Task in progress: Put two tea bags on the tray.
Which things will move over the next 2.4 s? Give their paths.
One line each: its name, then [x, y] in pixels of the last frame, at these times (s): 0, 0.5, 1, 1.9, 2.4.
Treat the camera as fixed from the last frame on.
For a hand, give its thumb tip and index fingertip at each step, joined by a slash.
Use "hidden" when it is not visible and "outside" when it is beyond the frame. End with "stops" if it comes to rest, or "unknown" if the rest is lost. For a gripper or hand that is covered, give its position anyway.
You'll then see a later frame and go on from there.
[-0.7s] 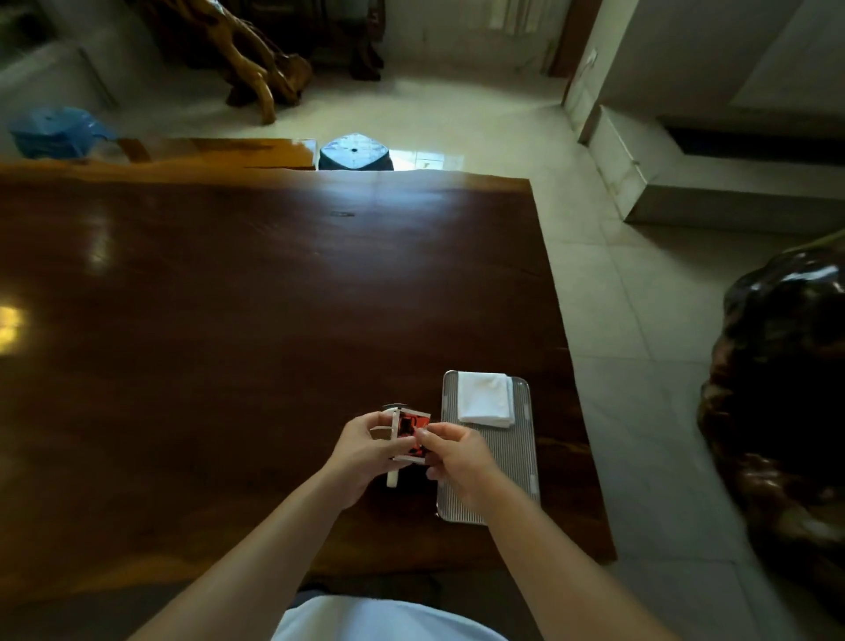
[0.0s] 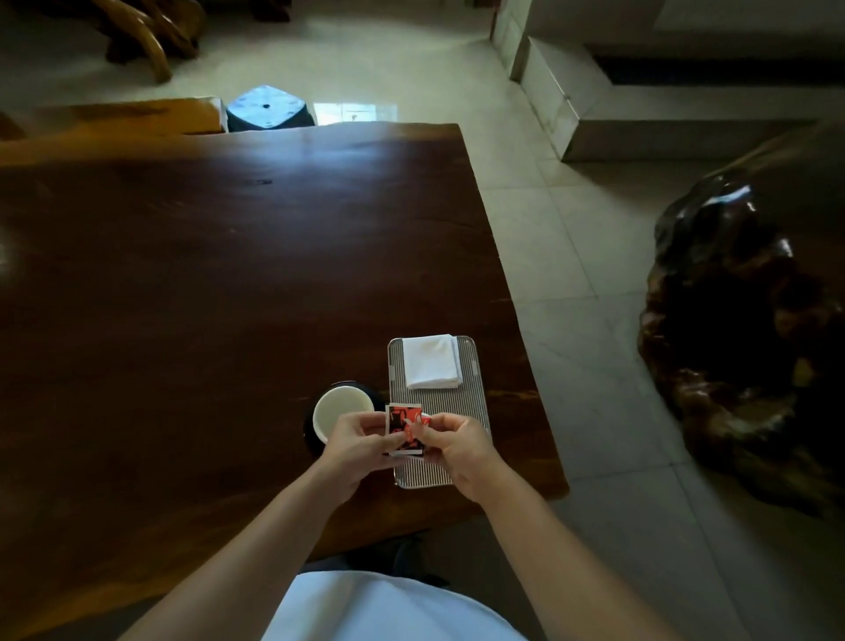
red and black tea bag packet: hidden [404, 427] [421, 423] stops
red and black tea bag packet: [407, 430] [444, 429] [469, 414] [464, 426] [466, 428]
left hand: [408, 437]/[409, 423] [406, 437]/[410, 426] [424, 435]/[426, 435] [422, 433]/[410, 440] [420, 432]/[401, 434]
right hand: [408, 427]/[411, 429] [447, 426]/[445, 425] [476, 430]/[479, 422] [474, 438]/[479, 443] [477, 439]/[482, 441]

